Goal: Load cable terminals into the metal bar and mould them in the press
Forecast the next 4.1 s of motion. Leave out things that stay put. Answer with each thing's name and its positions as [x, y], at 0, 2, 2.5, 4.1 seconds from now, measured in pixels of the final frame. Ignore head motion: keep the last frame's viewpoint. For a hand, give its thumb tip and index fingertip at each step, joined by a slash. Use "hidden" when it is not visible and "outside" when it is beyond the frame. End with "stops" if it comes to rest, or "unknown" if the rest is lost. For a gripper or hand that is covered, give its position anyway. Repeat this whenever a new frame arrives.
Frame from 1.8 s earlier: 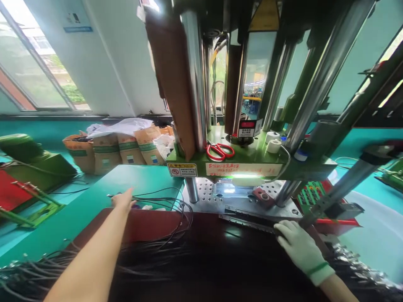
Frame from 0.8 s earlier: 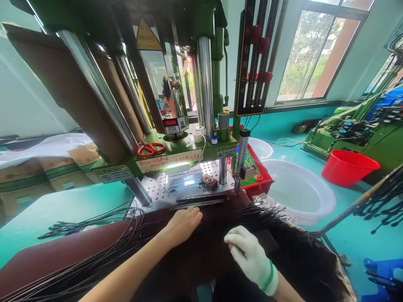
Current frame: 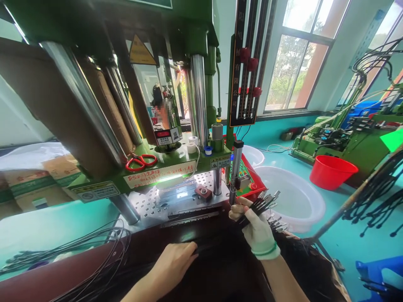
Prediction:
slotted metal bar: [192, 219] [192, 219] [186, 219] [205, 230]
bunch of black cables with metal terminals: [242, 218] [196, 274] [169, 264] [193, 252]
left hand: [195, 253]/[193, 258] [202, 258]/[210, 275] [173, 253]/[180, 260] [197, 247]/[199, 257]

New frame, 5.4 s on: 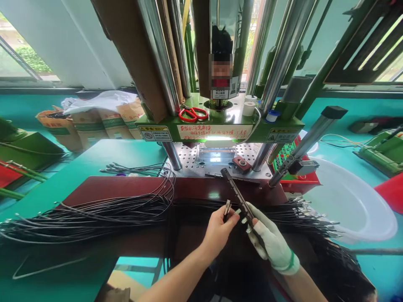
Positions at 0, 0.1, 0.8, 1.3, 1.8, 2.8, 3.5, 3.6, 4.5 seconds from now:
slotted metal bar: [242, 204] [240, 204] [238, 203] [238, 205] [236, 204] [236, 206] [232, 207] [231, 208] [227, 211]
bunch of black cables with metal terminals: [229, 215] [228, 214] [219, 206] [222, 207] [221, 208] [222, 213] [217, 216] [217, 216] [216, 222]
left hand: [237, 212]/[231, 219] [240, 214]/[233, 220] [226, 200]/[225, 207] [231, 203]/[228, 213] [230, 204]/[227, 213] [224, 202]/[220, 214] [210, 198]/[207, 211] [213, 198]/[211, 213] [213, 198]/[210, 213]
right hand: [254, 217]/[246, 203] [252, 218]/[245, 204] [251, 217]/[245, 204] [252, 219]/[245, 205] [251, 220]/[244, 206] [250, 219]/[243, 207] [249, 222]/[242, 210] [250, 222]/[242, 210] [246, 227]/[237, 208]

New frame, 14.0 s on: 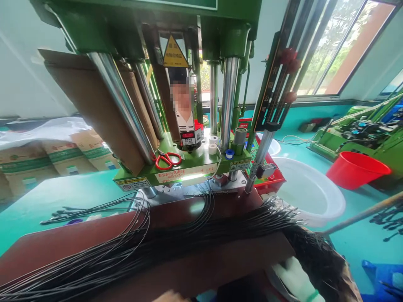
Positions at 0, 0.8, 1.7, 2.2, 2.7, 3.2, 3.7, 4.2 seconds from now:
slotted metal bar: hidden hidden hidden hidden [207, 195] [230, 204] [247, 213] [241, 210]
bunch of black cables with metal terminals: hidden hidden [250, 242] [240, 235] [229, 227] [211, 235] [237, 235] hidden
left hand: [197, 278]/[194, 267] [229, 221]/[230, 224] [254, 275]/[257, 267] [246, 237]/[254, 250] [234, 221]/[236, 231] [220, 226]/[220, 230] [248, 232]/[240, 239] unknown
right hand: [277, 259]/[275, 261] outside/[265, 287] [243, 264]/[228, 256] [238, 208]/[221, 211] [232, 196]/[224, 193] [241, 213]/[238, 211] [257, 221]/[247, 222] [252, 224]/[245, 216]

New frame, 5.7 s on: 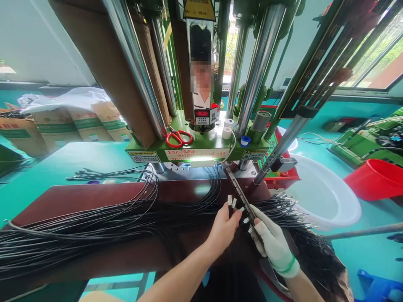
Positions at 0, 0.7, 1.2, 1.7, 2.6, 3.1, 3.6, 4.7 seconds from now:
slotted metal bar: [244, 202] [242, 202] [242, 203] [238, 207] [238, 206] [235, 207] [234, 207] hidden
bunch of black cables with metal terminals: [232, 211] [229, 210] [225, 208] [223, 209] [223, 210] [220, 212] [224, 217] hidden
left hand: [241, 210]/[237, 214] [234, 204]/[234, 208] [234, 205]/[230, 212] [233, 208]/[228, 216] [228, 202]/[225, 216] [220, 199]/[219, 217] [221, 202]/[211, 218] [198, 212]/[198, 217]

